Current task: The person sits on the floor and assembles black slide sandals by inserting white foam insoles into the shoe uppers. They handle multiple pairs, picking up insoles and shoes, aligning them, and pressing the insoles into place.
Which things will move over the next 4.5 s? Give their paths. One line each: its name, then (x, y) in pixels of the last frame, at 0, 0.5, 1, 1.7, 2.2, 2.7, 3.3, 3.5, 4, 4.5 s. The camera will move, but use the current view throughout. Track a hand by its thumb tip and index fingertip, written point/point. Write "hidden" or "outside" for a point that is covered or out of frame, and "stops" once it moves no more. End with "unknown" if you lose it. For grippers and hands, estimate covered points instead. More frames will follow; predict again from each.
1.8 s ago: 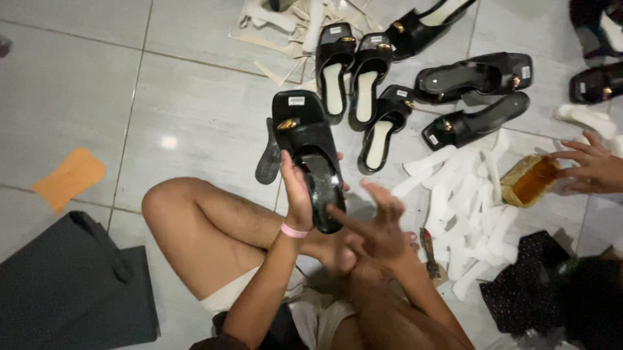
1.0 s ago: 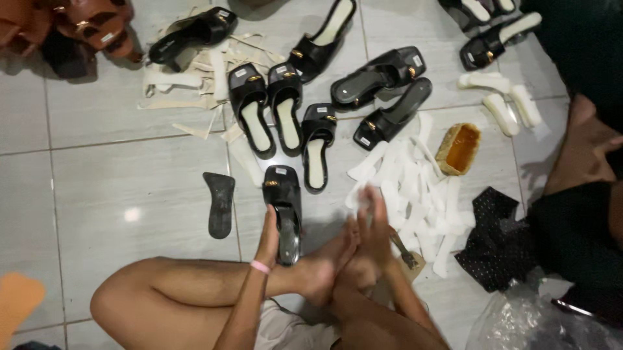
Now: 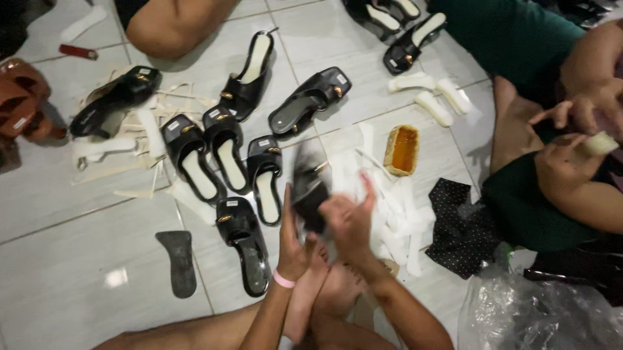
black slide sandal with gold buckle: (311, 190) (307, 247) (314, 258) (313, 245) (315, 243) (318, 244) (316, 242) (314, 242) (309, 237) (310, 232)
left hand: (309, 235)/(296, 197) (270, 246)/(323, 244) (310, 273)/(298, 240) (300, 250)/(289, 223) (259, 259)/(288, 219) (261, 261)/(293, 217) (256, 251)/(295, 213) (253, 248)/(292, 212) (252, 240)/(288, 209) (252, 240)/(288, 206)
right hand: (325, 208)/(325, 203) (410, 156)/(402, 152) (434, 155)/(423, 150) (479, 242)/(441, 183) (346, 271)/(318, 253) (342, 252)/(315, 245) (330, 255)/(313, 240) (325, 264)/(305, 252) (318, 259)/(302, 246) (315, 252)/(305, 235)

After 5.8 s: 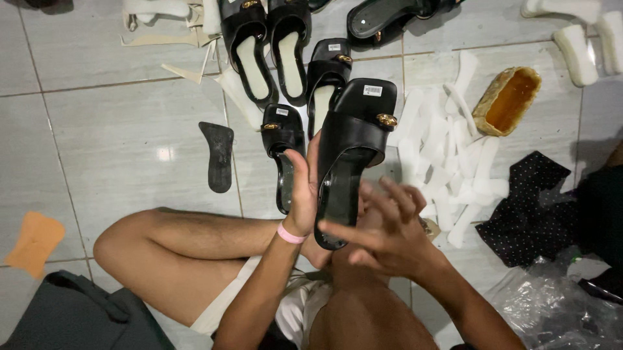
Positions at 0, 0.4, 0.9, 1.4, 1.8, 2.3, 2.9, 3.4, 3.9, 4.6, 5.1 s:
black slide sandal with gold buckle: (351, 160) (352, 161) (354, 158) (352, 199) (342, 215) (333, 175) (312, 248) (326, 236) stops
left hand: (284, 152)/(333, 125) (285, 151)/(333, 125) (286, 149)/(335, 122) (322, 283)/(342, 165) (298, 319)/(338, 195) (293, 211)/(298, 168) (310, 142)/(335, 174) (325, 135)/(340, 158) stops
right hand: (345, 254)/(324, 219) (346, 254)/(327, 215) (350, 262)/(329, 231) (514, 120)/(504, 112) (509, 113)/(491, 114) outside (600, 203)/(557, 145) (362, 215)/(338, 182) (361, 207)/(346, 171) (356, 203)/(345, 172) (347, 207)/(346, 173)

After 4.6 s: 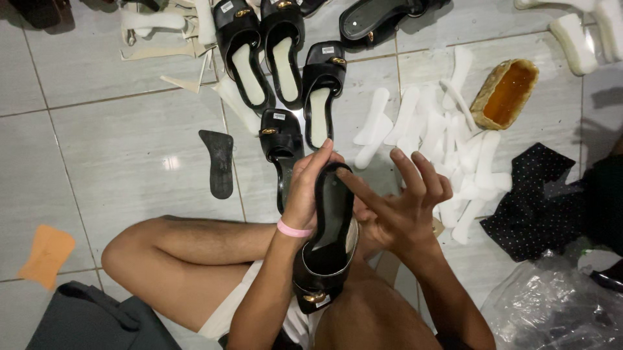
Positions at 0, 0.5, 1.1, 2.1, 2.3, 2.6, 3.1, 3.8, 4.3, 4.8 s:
right hand: (355, 204)/(343, 173) (347, 208)/(344, 174) (350, 223)/(345, 186) (344, 213)/(344, 173) (354, 209)/(347, 174) (334, 220)/(321, 184) (347, 213)/(344, 172) (333, 221)/(323, 187) (335, 238)/(324, 203) (340, 214)/(323, 183)

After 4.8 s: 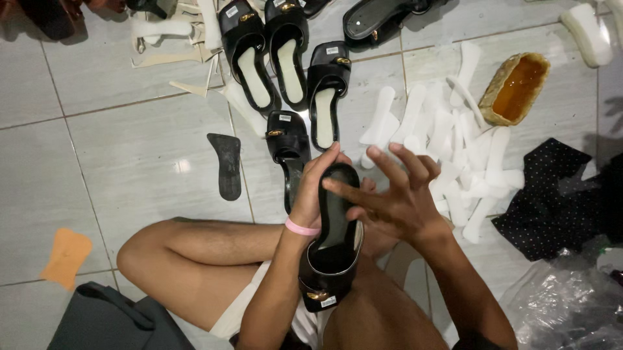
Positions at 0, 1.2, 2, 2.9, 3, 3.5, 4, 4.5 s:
black slide sandal with gold buckle: (332, 240) (349, 216) (356, 217) (360, 213) (360, 214) (360, 210) (364, 210) (368, 214)
left hand: (331, 145)/(345, 167) (333, 146)/(366, 163) (344, 235)/(363, 189) (347, 230)/(365, 181) (348, 230)/(366, 182) (346, 222)/(366, 181) (346, 227)/(370, 183) (352, 235)/(375, 183)
right hand: (347, 214)/(328, 183) (493, 138)/(477, 122) (561, 109)/(537, 105) (589, 105)/(570, 91) (580, 110)/(564, 99) outside (414, 208)/(382, 181) (414, 179)/(394, 147)

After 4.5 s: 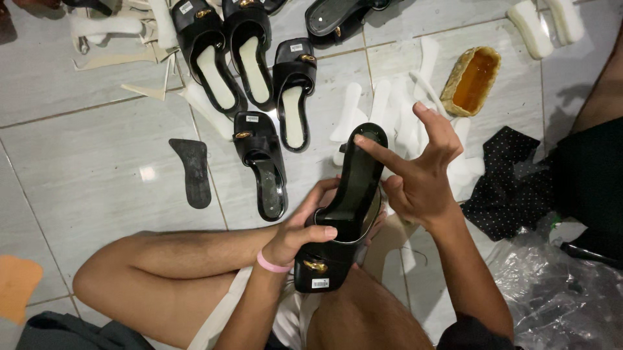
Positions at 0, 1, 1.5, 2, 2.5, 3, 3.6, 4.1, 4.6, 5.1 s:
black slide sandal with gold buckle: (345, 211) (341, 213) (341, 216) (340, 216) (340, 218) (343, 220) (335, 213) (338, 213) (339, 215) (333, 192)
left hand: (330, 233)/(349, 179) (326, 238)/(340, 183) (324, 243)/(340, 188) (324, 242)/(341, 185) (323, 246)/(341, 188) (326, 250)/(345, 192) (313, 236)/(341, 178) (316, 237)/(345, 183) (311, 224)/(346, 184) (217, 179)/(308, 143)
right hand: (386, 173)/(365, 143) (371, 214)/(349, 175) (366, 192)/(356, 155) (364, 223)/(348, 185) (368, 221)/(351, 180) (389, 184)/(377, 141) (357, 244)/(338, 201) (365, 253)/(338, 199) (390, 233)/(364, 189) (444, 173)/(417, 134)

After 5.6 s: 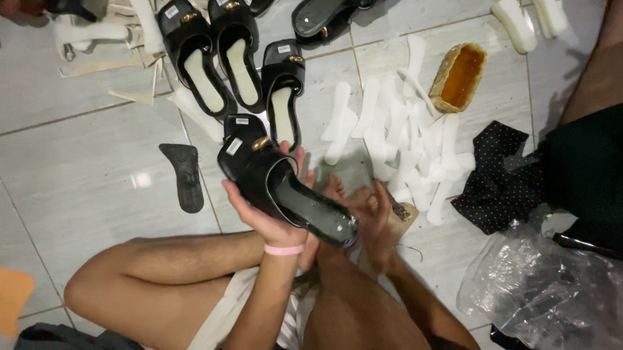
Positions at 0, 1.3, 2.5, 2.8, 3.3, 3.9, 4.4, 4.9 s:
black slide sandal with gold buckle: (284, 192) (315, 195) (312, 191) (311, 186) (305, 185) (306, 186) (304, 185) (299, 183)
left hand: (223, 187)/(264, 146) (270, 174)/(327, 159) (265, 175)/(326, 161) (262, 173)/(325, 157) (254, 169)/(320, 154) (257, 172)/(317, 154) (253, 171)/(319, 157) (245, 167)/(315, 150)
right hand: (380, 202)/(359, 177) (579, 112)/(554, 83) (342, 246)/(334, 208) (336, 225)/(333, 188) (332, 245)/(328, 201) (328, 218)/(330, 182) (330, 253)/(328, 215) (335, 254)/(328, 217)

